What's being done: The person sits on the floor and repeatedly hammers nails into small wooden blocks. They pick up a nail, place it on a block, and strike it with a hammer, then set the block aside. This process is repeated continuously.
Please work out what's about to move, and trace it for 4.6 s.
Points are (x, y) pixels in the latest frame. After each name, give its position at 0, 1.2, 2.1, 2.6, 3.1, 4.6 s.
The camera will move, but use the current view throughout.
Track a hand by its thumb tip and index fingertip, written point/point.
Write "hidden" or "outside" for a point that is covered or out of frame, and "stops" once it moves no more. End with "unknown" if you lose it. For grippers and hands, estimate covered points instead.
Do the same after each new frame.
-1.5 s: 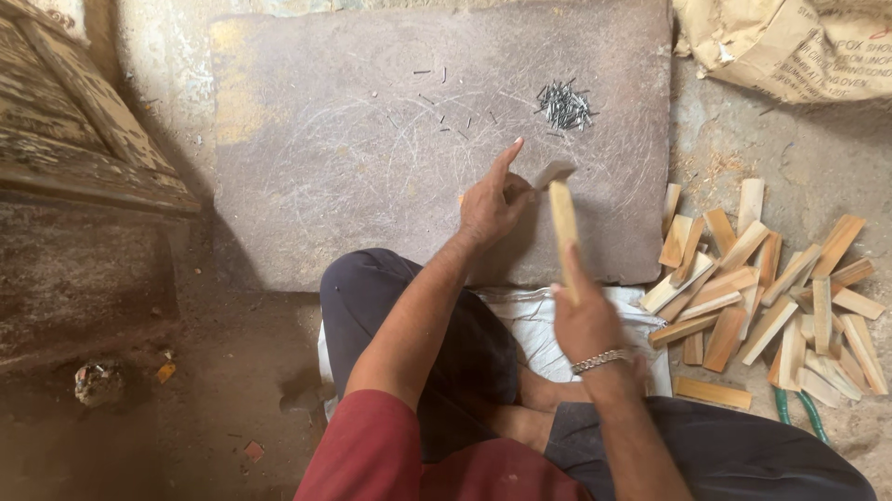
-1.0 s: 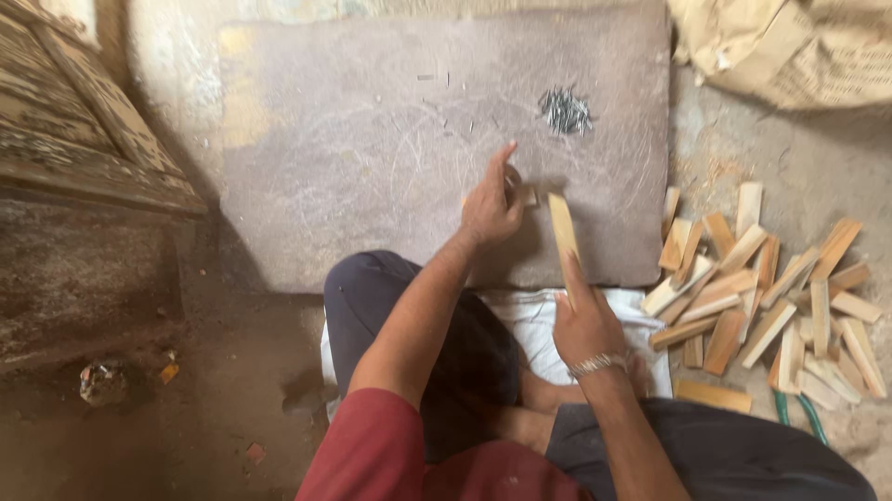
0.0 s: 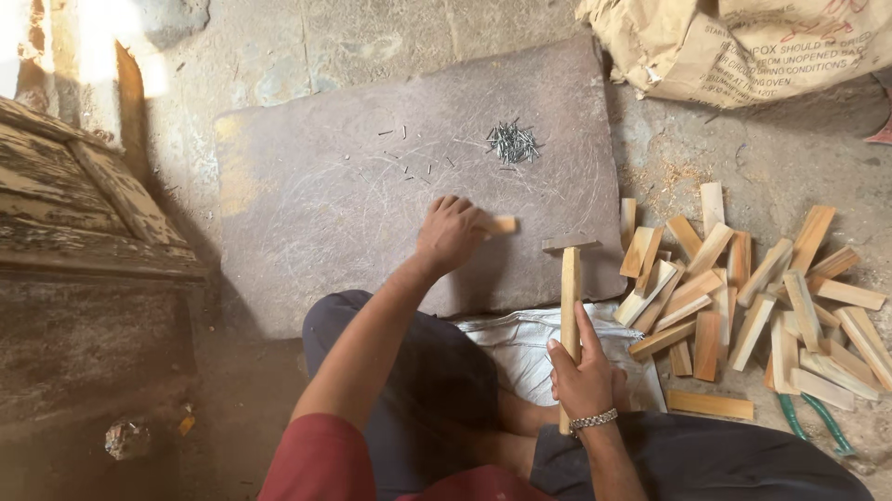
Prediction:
wooden-handled hammer: (570, 309) (530, 265) (558, 294) (540, 241) (544, 234) (543, 266)
light brown wooden block: (489, 225) (477, 228) (478, 224) (473, 224) (470, 221) hidden
small metal nail: hidden (471, 239) (498, 214) hidden hidden hidden
left hand: (486, 235)/(483, 218) (482, 234)/(484, 229) (498, 213)/(504, 205) (504, 220)/(486, 183) (496, 222)/(469, 177) (723, 245)/(696, 220)
right hand: (549, 342)/(578, 302) (524, 319)/(539, 271) (542, 342)/(567, 300) (523, 305)/(543, 260) (522, 291)/(538, 256) (526, 348)/(536, 316)

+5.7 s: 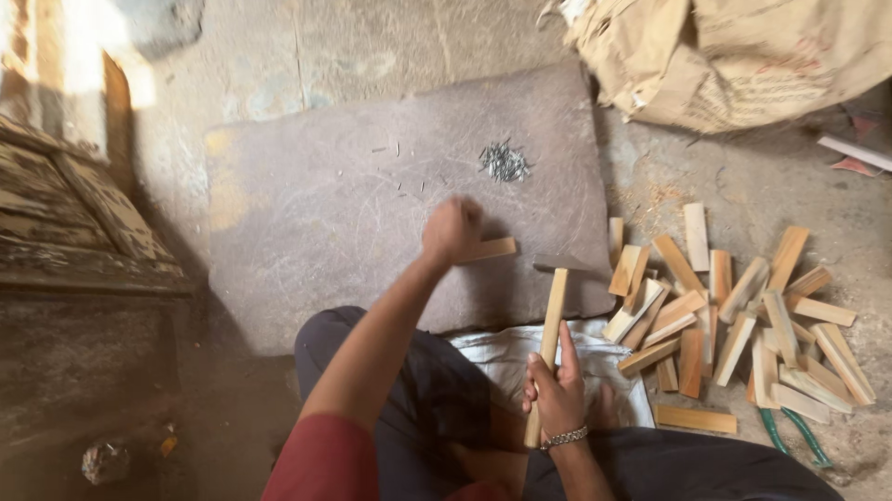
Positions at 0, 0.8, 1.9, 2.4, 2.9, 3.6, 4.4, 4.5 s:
wooden-handled hammer: (551, 331) (555, 320) (529, 291) (553, 327) (556, 323) (545, 278) (535, 277) (542, 283)
small metal nail: hidden (492, 164) (460, 266) (495, 234) (496, 237) hidden hidden hidden
left hand: (473, 211)/(475, 216) (487, 169)/(485, 166) (467, 266)/(474, 256) (492, 238)/(502, 228) (496, 239)/(504, 231) (501, 246)/(491, 208) (485, 251)/(482, 205) (487, 251)/(486, 209)
right hand: (530, 356)/(561, 321) (534, 353)/(566, 320) (515, 339)/(538, 294) (532, 362)/(562, 320) (535, 362)/(565, 320) (528, 336)/(547, 296) (525, 335)/(542, 291) (529, 341)/(550, 298)

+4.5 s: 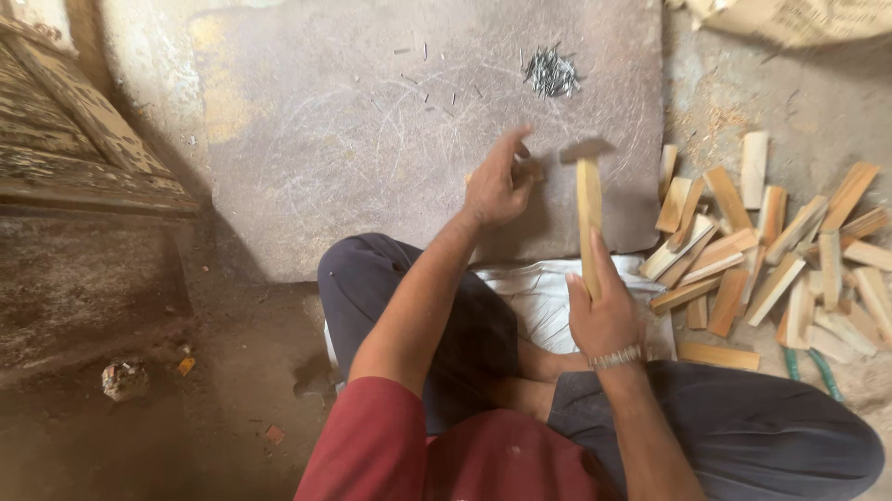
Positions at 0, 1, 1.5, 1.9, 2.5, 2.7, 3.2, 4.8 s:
wooden-handled hammer: (590, 220) (617, 259) (607, 265) (589, 228) (605, 261) (610, 258) (611, 254) (591, 274)
tan wooden block: (510, 174) (530, 176) (530, 176) (530, 176) (511, 173) (515, 167) (518, 164) (519, 151)
small metal nail: hidden hidden (536, 106) (510, 178) (532, 160) (535, 156) (539, 156) hidden
left hand: (522, 182)/(526, 135) (544, 121)/(533, 121) (542, 107)/(533, 115) (515, 179)/(515, 178) (537, 162)/(540, 153) (539, 159)/(541, 151) (542, 158)/(546, 151) (510, 159)/(509, 156)
right hand: (570, 281)/(596, 236) (591, 292)/(627, 252) (581, 298)/(617, 259) (569, 280)/(594, 234) (585, 305)/(615, 260) (587, 301)/(620, 255) (587, 298)/(620, 254) (570, 301)/(599, 265)

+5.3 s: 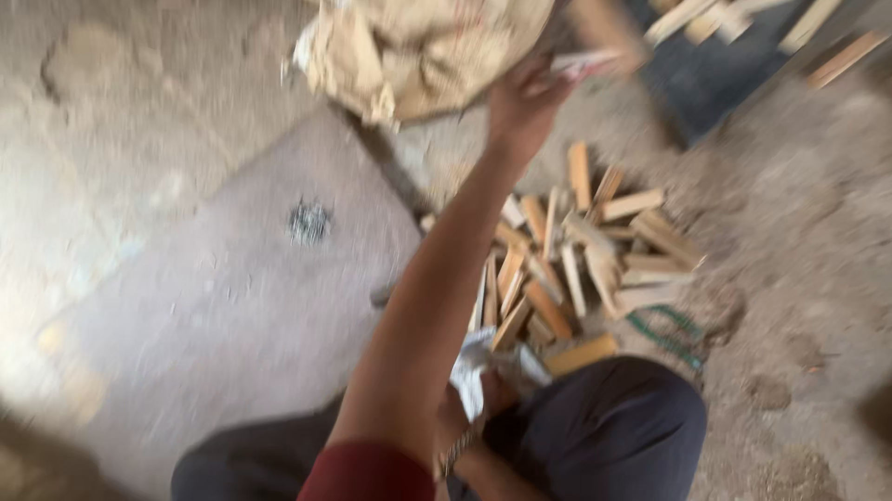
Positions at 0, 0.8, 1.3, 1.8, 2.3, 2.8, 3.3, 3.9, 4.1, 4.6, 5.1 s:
wooden-handled hammer: (382, 298) (406, 371) (413, 372) (411, 356) (420, 359) (378, 348) (402, 360) (402, 358) (381, 356) (349, 334) (371, 339)
pale cream wooden block: (511, 209) (465, 191) (324, 331) (313, 322) (313, 322) (317, 335) (317, 330) (315, 329) (309, 334) (313, 330) (318, 327)
small metal nail: hidden hidden hidden hidden (307, 242) (330, 322) (334, 312) (333, 312) (332, 316) hidden hidden
left hand: (556, 97)/(551, 92) (455, 188)/(472, 182) (323, 324)/(337, 308) (302, 228)/(295, 216) (301, 227)/(305, 229) (333, 321)/(331, 314) (335, 312)/(337, 303) (337, 311)/(337, 304) (337, 313)/(327, 302) (341, 316)/(303, 288) (330, 322)/(307, 293)
right hand: (408, 391)/(403, 380) (396, 393)/(412, 349) (399, 403)/(420, 353) (398, 395)/(424, 347) (405, 386)/(429, 338) (385, 395)/(386, 346) (395, 406)/(408, 351) (397, 404)/(408, 349) (385, 401)/(384, 349) (370, 391)/(357, 350) (383, 395)/(381, 351)

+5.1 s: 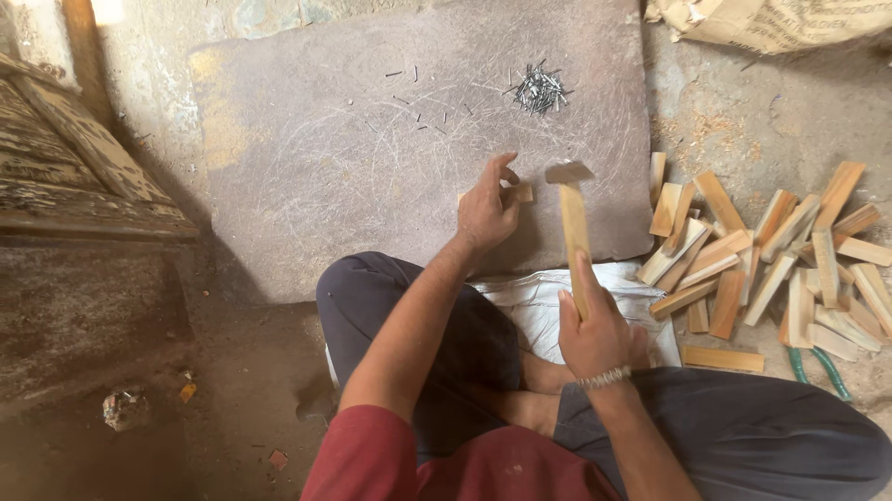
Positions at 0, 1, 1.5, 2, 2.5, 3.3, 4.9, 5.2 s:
wooden-handled hammer: (576, 239) (610, 274) (607, 268) (566, 243) (587, 271) (588, 225) (568, 321) (573, 327)
pale cream wooden block: (498, 198) (516, 193) (514, 198) (511, 191) (498, 192) (498, 191) outside hidden
small metal nail: hidden hidden (548, 105) (510, 193) (520, 180) hidden hidden hidden
left hand: (513, 199)/(511, 158) (538, 166)/(530, 164) (554, 112)/(547, 115) (515, 195)/(516, 181) (523, 181)/(528, 173) (532, 188)/(517, 144) outside (724, 190)/(741, 180)
right hand: (561, 297)/(582, 256) (584, 308)/(617, 269) (582, 298)/(622, 264) (556, 295)/(578, 250) (567, 312)/(596, 269) (574, 286)/(598, 239) (560, 324)/(577, 288) (565, 325)/(582, 290)

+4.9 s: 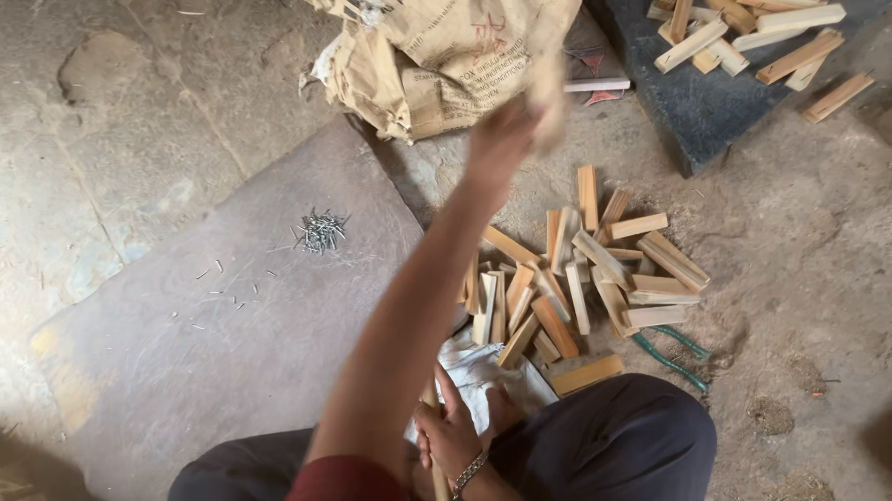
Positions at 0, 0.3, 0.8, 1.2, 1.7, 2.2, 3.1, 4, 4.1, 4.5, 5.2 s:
wooden-handled hammer: (431, 401) (436, 404) (421, 376) (433, 366) (440, 360) (438, 355) (441, 359) (421, 365) (424, 362) (425, 360) (400, 342)
golden wooden block: (510, 246) (520, 247) (492, 194) (349, 302) (355, 309) (355, 309) (355, 309) (345, 315) (345, 313) (346, 312) (338, 311)
small metal nail: hidden hidden hidden hidden hidden hidden (340, 232) (350, 301) (350, 299) (350, 298) hidden
left hand: (539, 117)/(542, 116) (503, 233)/(515, 218) (489, 197)/(500, 189) (342, 309)/(344, 294) (323, 247)/(326, 248) (328, 249)/(330, 245) (337, 245)/(338, 238) (350, 301)/(353, 296) (350, 299)/(353, 295) (351, 300)/(355, 294) (356, 301)/(341, 282)
right hand: (420, 408)/(432, 365) (422, 407)/(436, 365) (413, 407)/(427, 363) (421, 394)/(442, 349) (426, 392)/(451, 348) (425, 392)/(451, 346) (429, 397)/(454, 349) (415, 407)/(430, 352) (415, 404)/(432, 350) (416, 403)/(434, 349) (407, 392)/(408, 343)

